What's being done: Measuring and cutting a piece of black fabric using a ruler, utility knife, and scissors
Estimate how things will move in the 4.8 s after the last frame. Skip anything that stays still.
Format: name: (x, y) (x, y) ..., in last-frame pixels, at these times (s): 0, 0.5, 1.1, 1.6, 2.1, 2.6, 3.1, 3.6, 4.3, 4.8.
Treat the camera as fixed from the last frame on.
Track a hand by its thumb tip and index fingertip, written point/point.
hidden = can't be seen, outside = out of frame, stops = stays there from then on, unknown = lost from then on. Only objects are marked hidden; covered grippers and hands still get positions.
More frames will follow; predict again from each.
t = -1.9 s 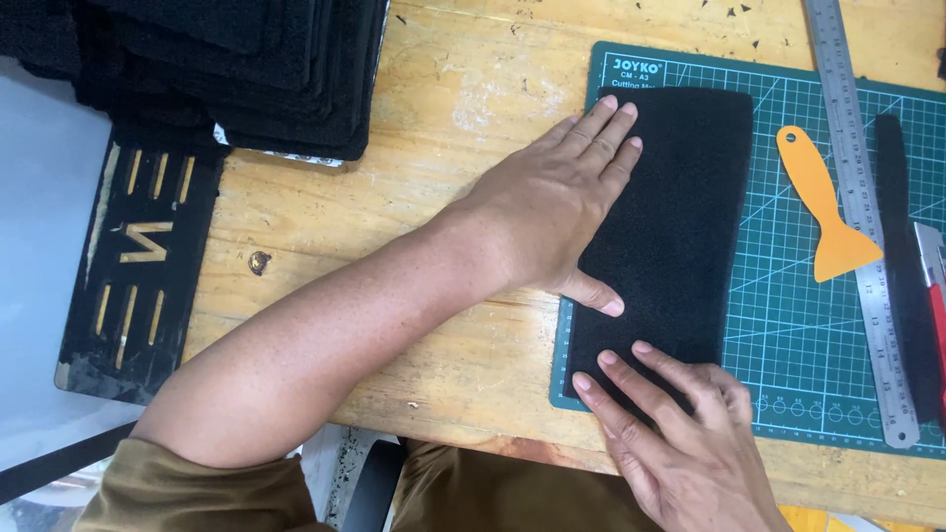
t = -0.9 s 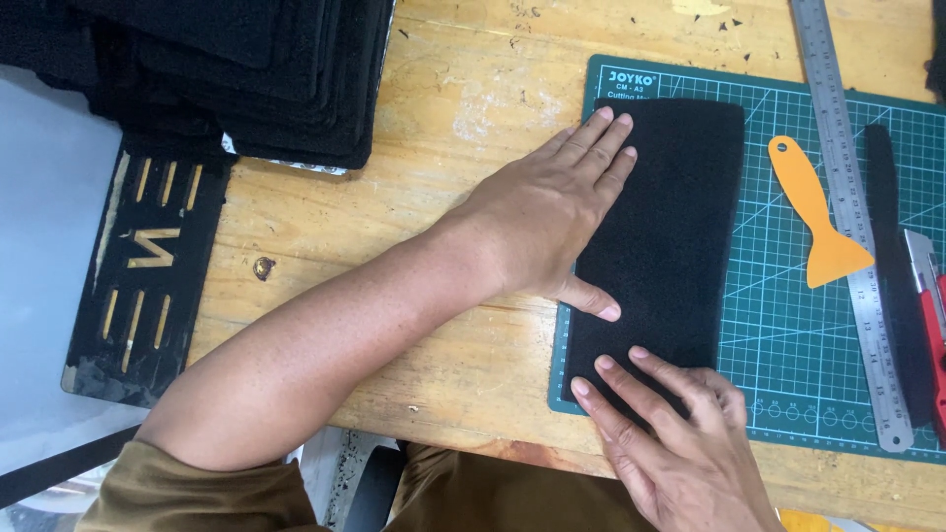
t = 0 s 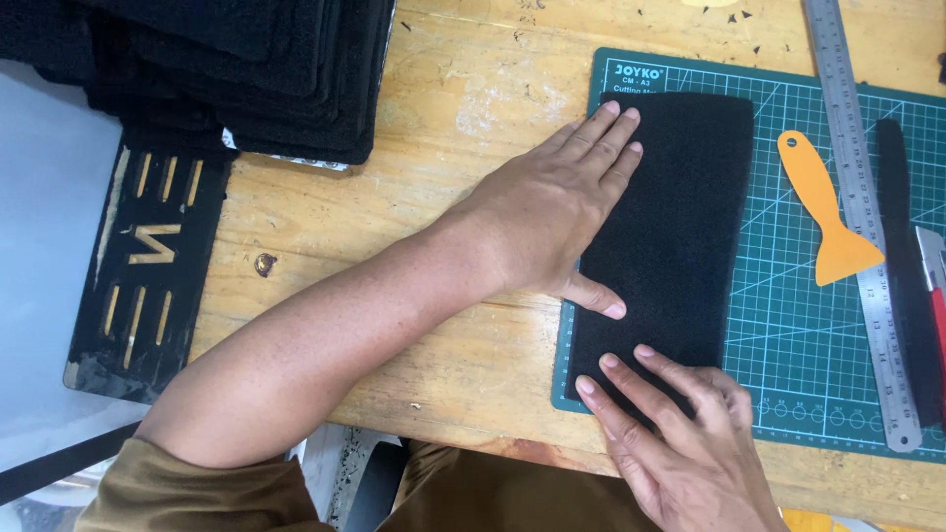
left hand: (619, 320)/(637, 147) (620, 323)/(638, 148) (665, 283)/(640, 146) (667, 270)/(638, 147) (641, 306)/(652, 149) (687, 278)/(673, 164) (712, 244)/(716, 143) (712, 235)/(710, 134) (712, 232)/(709, 136) (715, 238)/(726, 142)
right hand: (607, 425)/(581, 385) (607, 426)/(580, 386) (613, 432)/(581, 386) (620, 438)/(581, 387) (622, 434)/(582, 387) (621, 437)/(582, 384) (620, 440)/(580, 386) (618, 431)/(581, 382) (613, 425)/(580, 381) (601, 438)/(585, 381)

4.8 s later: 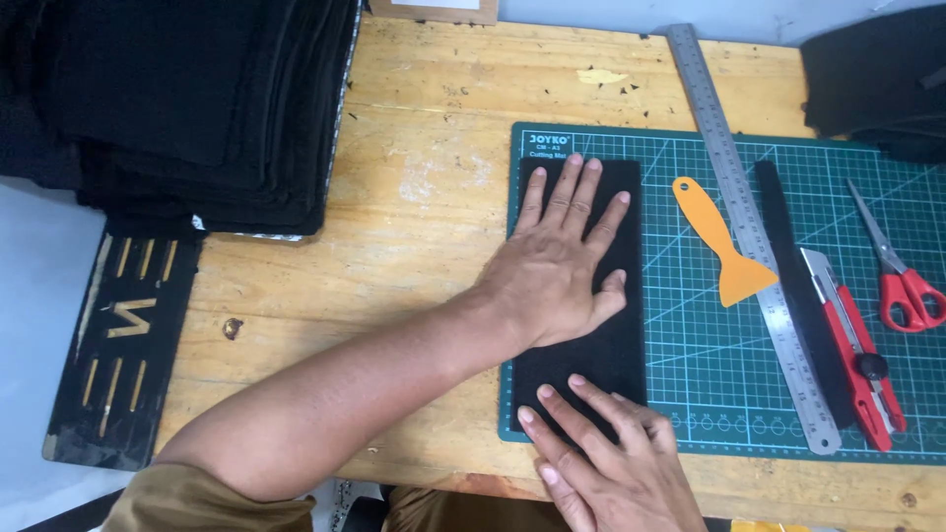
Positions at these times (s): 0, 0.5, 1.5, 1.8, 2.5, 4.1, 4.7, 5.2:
long steel ruler: (745, 225) (745, 225) (745, 225) (748, 229) (751, 232) (646, 291) (640, 294) (630, 289)
left hand: (624, 274)/(625, 193) (626, 275)/(626, 193) (625, 276)/(623, 193) (627, 276)/(625, 195) (629, 273)/(626, 193) (633, 272)/(627, 189) (617, 265)/(607, 187) (611, 264)/(613, 177)
right hand: (544, 466)/(525, 413) (544, 469)/(537, 411) (778, 373)/(843, 351) (781, 375)/(833, 348) (784, 372)/(837, 382) (664, 482)/(675, 408) (655, 472)/(674, 400) (633, 476)/(661, 404)

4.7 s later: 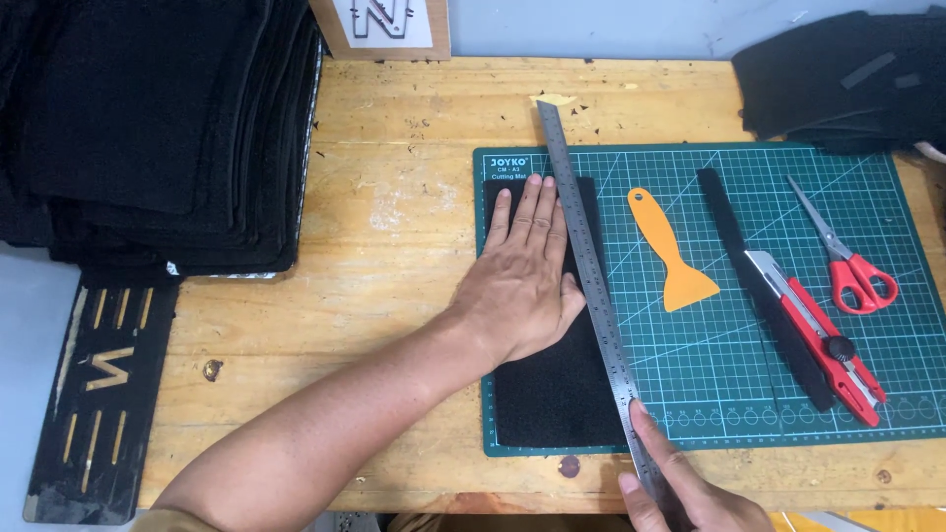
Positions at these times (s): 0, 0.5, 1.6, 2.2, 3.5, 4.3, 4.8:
long steel ruler: (600, 303) (593, 299) (568, 301) (561, 300) (584, 313) stops
left hand: (575, 277)/(560, 205) (570, 277)/(563, 195) (585, 282)/(576, 207) stops
right hand: (632, 475)/(644, 403) (612, 482)/(632, 408) (541, 474)/(513, 413) (534, 477)/(500, 428) outside/(595, 515) outside/(585, 511) outside/(587, 503)

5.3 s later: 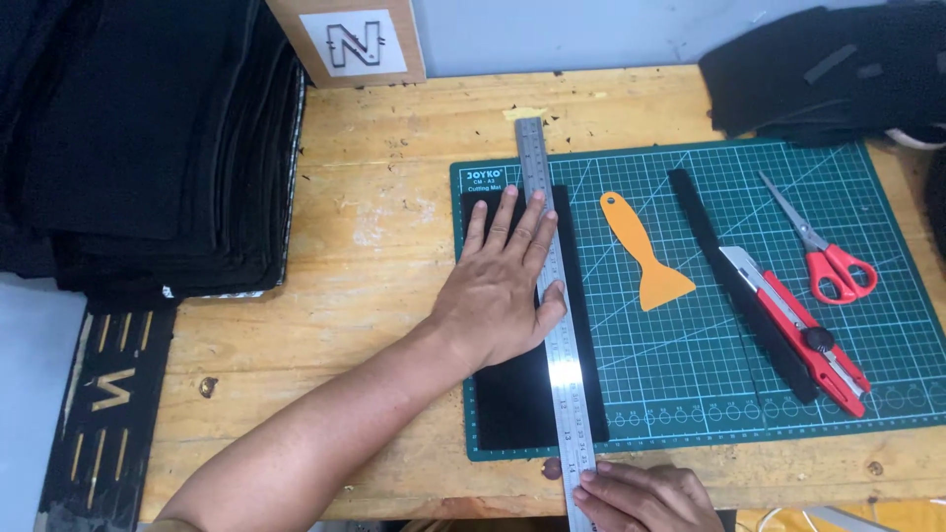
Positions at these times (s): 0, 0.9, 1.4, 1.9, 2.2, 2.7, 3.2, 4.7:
left hand: (562, 284)/(553, 215) (561, 286)/(552, 215) (561, 286)/(553, 215) (560, 285)/(553, 216) (561, 284)/(553, 216) (561, 285)/(554, 215) (562, 284)/(554, 214) (568, 304)/(555, 234)
right hand: (588, 514)/(573, 494) (596, 505)/(574, 482) (591, 506)/(573, 483) (593, 483)/(566, 450) (575, 456)/(550, 403) stops

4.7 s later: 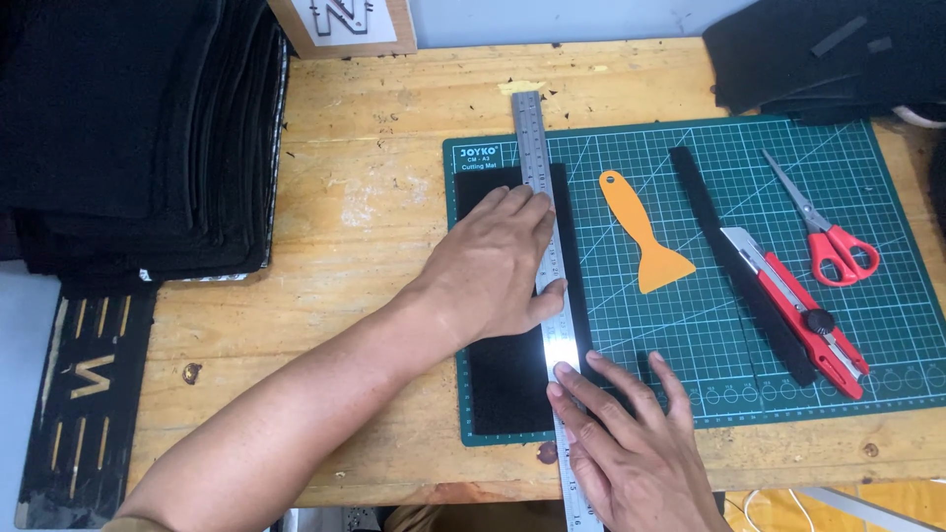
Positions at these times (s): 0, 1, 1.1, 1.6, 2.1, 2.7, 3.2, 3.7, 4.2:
left hand: (566, 284)/(552, 211) (561, 339)/(551, 219) (561, 340)/(550, 219) (562, 342)/(549, 221) (564, 348)/(549, 221) (560, 353)/(549, 219) (559, 350)/(548, 221) (559, 349)/(551, 220) (562, 359)/(552, 219)
right hand: (570, 438)/(543, 390) (570, 440)/(548, 392) (569, 448)/(554, 405) (578, 484)/(564, 456) (575, 484)/(570, 471) (575, 483)/(571, 467) (572, 491)/(575, 469) stops

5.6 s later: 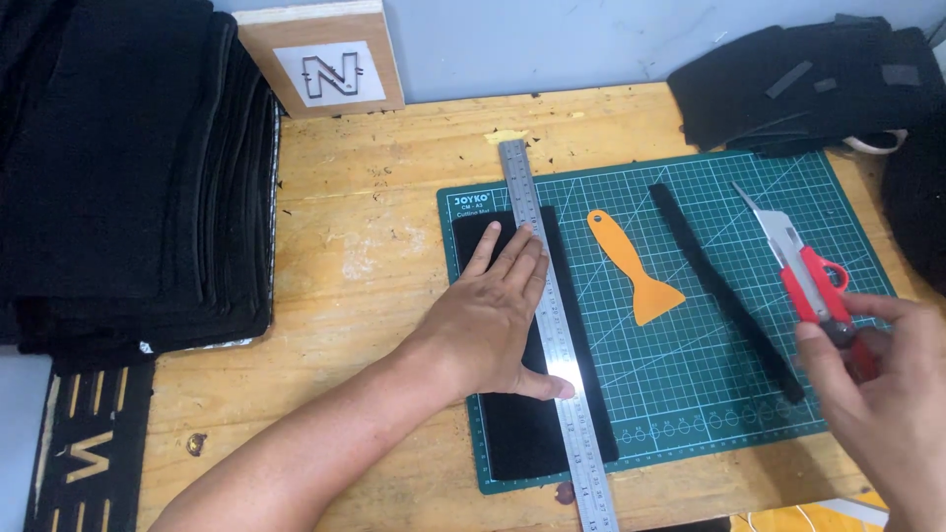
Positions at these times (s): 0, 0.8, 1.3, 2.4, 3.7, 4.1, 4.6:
red utility knife: (816, 296) (572, 254) (563, 253) (553, 247) (556, 271) (557, 282) (562, 303)
right hand: (802, 330)/(846, 303) (567, 293)/(580, 227) (558, 288)/(572, 224) (549, 284)/(560, 223) (553, 320)/(563, 251) (552, 332)/(564, 261) (559, 359)/(569, 284)

